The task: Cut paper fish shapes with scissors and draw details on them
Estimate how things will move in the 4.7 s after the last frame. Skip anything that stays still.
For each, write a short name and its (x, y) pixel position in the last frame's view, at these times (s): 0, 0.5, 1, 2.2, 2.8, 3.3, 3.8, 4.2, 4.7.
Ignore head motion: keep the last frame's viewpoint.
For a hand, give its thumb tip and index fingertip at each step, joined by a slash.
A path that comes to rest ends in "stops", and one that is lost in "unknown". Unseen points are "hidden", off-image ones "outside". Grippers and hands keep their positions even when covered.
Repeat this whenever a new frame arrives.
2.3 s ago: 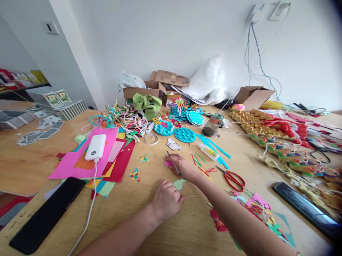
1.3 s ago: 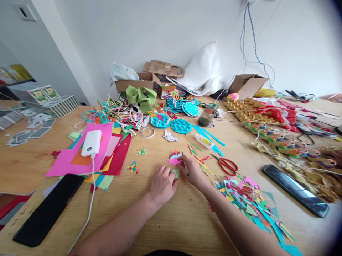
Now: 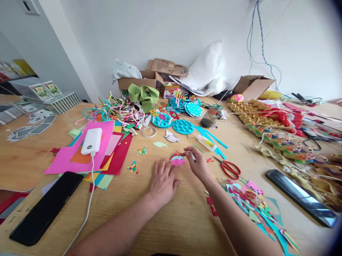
pen with black tip: (193, 156) (197, 162) (201, 169) (203, 169) (204, 169) (202, 169) (202, 170) (200, 169) (198, 168)
pink paper fish: (178, 162) (179, 165) (184, 168) (185, 169) (185, 167) (185, 168) (184, 167) stops
light blue paper fish: (177, 158) (176, 161) (180, 162) (179, 163) (177, 164) (176, 166) (174, 167) stops
left hand: (178, 180)/(178, 167) (181, 184)/(181, 172) (183, 186)/(184, 174) stops
right hand: (185, 150)/(184, 151) (198, 158)/(190, 159) (189, 164)/(190, 168) (192, 164)/(194, 168) (192, 165)/(194, 170) (191, 164)/(193, 168) (191, 164)/(193, 168) (189, 164)/(192, 169) (187, 164)/(191, 170)

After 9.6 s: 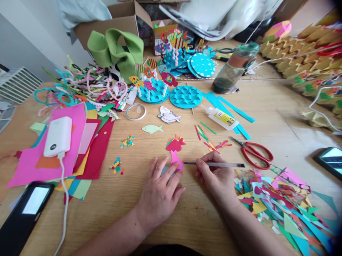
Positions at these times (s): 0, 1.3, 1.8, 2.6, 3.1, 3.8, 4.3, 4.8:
pen with black tip: (214, 164) (212, 164) (212, 165) (213, 165) (207, 169) (208, 168) (213, 166) (215, 165)
pink paper fish: (176, 160) (176, 160) (176, 160) (177, 160) (176, 162) (191, 181) (191, 180) (194, 182)
light blue paper fish: (165, 170) (165, 170) (165, 170) (165, 170) (171, 174) (175, 175) (170, 170) (168, 171)
left hand: (182, 186)/(184, 172) (182, 187)/(184, 172) (182, 187)/(184, 172) (182, 187)/(184, 171) (181, 187)/(183, 175) (182, 189)/(182, 182) (177, 183)/(174, 181) (197, 217)/(195, 197)
right hand: (195, 158)/(200, 165) (195, 160)/(199, 166) (195, 161)/(199, 166) (195, 161)/(201, 168) (195, 162)/(187, 154) (199, 160)/(192, 162) (204, 158)/(195, 157) (206, 157)/(197, 156)

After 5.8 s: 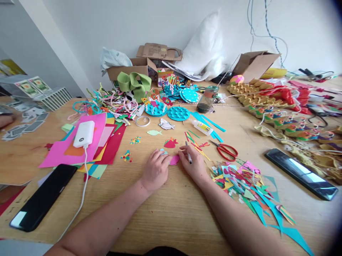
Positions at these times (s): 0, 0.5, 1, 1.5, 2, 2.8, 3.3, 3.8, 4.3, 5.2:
light blue paper fish: (163, 152) (155, 147) stops
left hand: (165, 164)/(173, 159) (163, 162)/(169, 156) (175, 171)/(175, 161) (174, 169)/(174, 162) stops
right hand: (181, 152)/(180, 150) (181, 153)/(178, 153) (189, 146)/(180, 146) (178, 148)/(181, 153) stops

